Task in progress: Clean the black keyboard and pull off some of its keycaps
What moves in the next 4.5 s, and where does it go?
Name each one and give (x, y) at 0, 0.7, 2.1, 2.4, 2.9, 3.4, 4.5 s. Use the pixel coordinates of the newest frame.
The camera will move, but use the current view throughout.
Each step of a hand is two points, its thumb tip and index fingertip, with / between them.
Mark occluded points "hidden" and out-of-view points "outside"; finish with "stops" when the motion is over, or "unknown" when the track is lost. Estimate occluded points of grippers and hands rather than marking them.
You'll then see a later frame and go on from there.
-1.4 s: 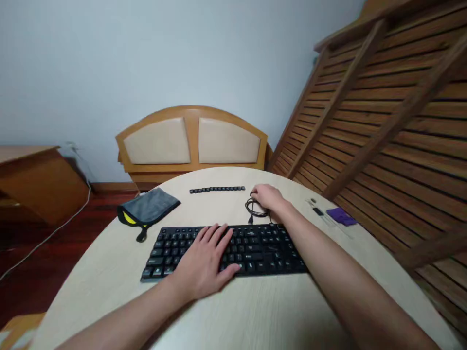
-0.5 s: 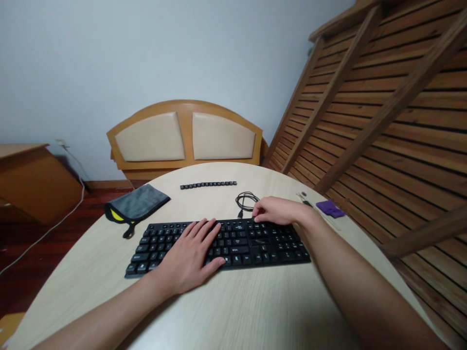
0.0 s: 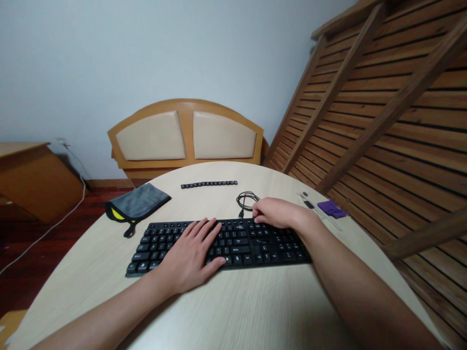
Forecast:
black keycap: (236, 183) (236, 183) (236, 182) (242, 192) (247, 214) (249, 219) (249, 220)
right hand: (257, 222)/(255, 223) (256, 222)/(255, 221) (235, 187)/(237, 182) (243, 192)/(244, 191) (250, 217)/(248, 219) (250, 221)/(249, 220) (251, 222)/(249, 221)

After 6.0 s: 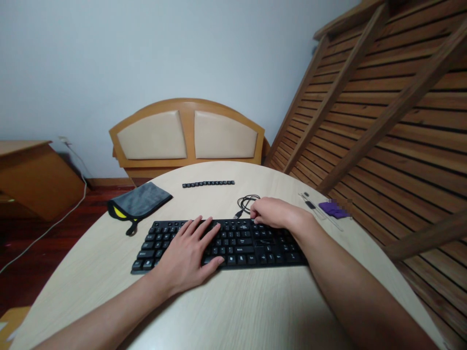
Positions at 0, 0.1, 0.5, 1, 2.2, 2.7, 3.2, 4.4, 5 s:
black keyboard: (225, 244) (228, 243) (227, 244) (228, 243) (228, 243) (228, 243) (228, 243) (237, 241) (254, 241)
black keycap: (233, 182) (233, 182) (233, 182) hidden (249, 218) (249, 218) (250, 219) hidden hidden
right hand: (258, 221)/(253, 221) (261, 222)/(257, 221) (240, 195)/(238, 187) unknown

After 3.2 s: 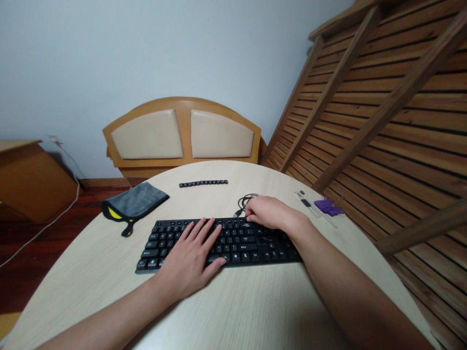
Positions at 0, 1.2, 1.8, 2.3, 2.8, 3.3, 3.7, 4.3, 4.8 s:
black keyboard: (226, 242) (235, 240) (252, 239) stops
black keycap: (181, 186) (181, 186) (181, 186) (180, 185) (175, 205) (178, 218) (179, 219) stops
left hand: (224, 260)/(223, 226) (213, 245)/(211, 224) (189, 199)/(188, 190) (181, 188)/(181, 187) (177, 204)/(177, 205) (179, 219)/(181, 220) (179, 220)/(182, 224) stops
right hand: (250, 218)/(248, 220) (229, 254)/(220, 221) (245, 248)/(236, 224) stops

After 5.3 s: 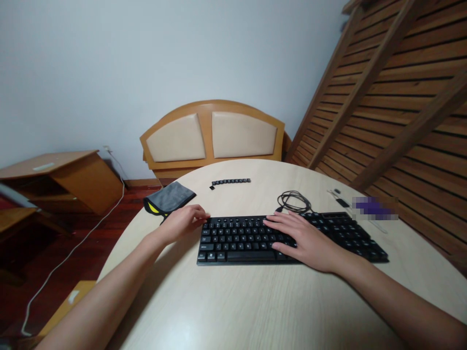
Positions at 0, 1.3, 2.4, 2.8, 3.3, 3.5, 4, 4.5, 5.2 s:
black keycap: (212, 188) (211, 198) (213, 205) (211, 207) (217, 214) (217, 215) (217, 215) (218, 217) (219, 219)
left hand: (208, 219)/(210, 222) (204, 201)/(207, 201) (213, 200)/(218, 199) (213, 199)/(215, 206) (220, 212)/(219, 214) (221, 215)/(223, 218) (219, 216)/(223, 214) (217, 217)/(221, 218) (221, 220)/(226, 221)

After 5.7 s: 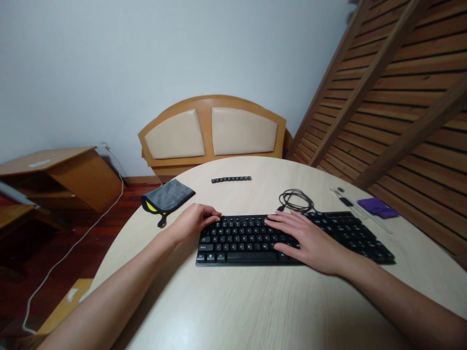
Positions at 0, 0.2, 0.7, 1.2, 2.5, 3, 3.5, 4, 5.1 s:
black keycap: (213, 181) (213, 181) (213, 181) (212, 183) (224, 217) (225, 220) stops
left hand: (220, 219)/(222, 222) (219, 219)/(222, 221) (215, 193)/(215, 185) (212, 186)/(213, 183) (223, 219)/(227, 218) (224, 221)/(227, 222) (223, 222)/(227, 223) (225, 221)/(228, 222) (214, 188)/(216, 186)

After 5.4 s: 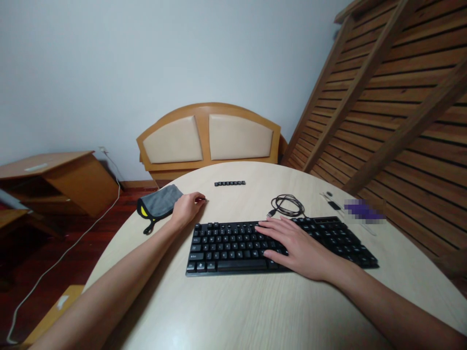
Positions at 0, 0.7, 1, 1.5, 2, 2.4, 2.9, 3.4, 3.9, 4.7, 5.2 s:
black keycap: (205, 200) (221, 222) (222, 224) (223, 224) (223, 225) hidden hidden hidden hidden hidden hidden
black keycap: (244, 183) (244, 183) (244, 183) (244, 183) (244, 183) (244, 183) (244, 183) (244, 183) (267, 206) (279, 222) (280, 223)
left hand: (203, 201)/(206, 200) (222, 223)/(225, 221) (221, 226)/(226, 225) (223, 225)/(228, 228) (222, 226)/(228, 229) (243, 247)/(240, 221) (248, 255)/(243, 225) stops
right hand: (265, 254)/(254, 230) (266, 255)/(255, 231) (266, 255)/(255, 232) (266, 255)/(255, 231) (265, 255)/(255, 232) (266, 256)/(255, 232) (253, 204)/(252, 197) (243, 188)/(245, 183) (267, 209)/(268, 210) (281, 226)/(280, 225) (280, 228)/(280, 226)

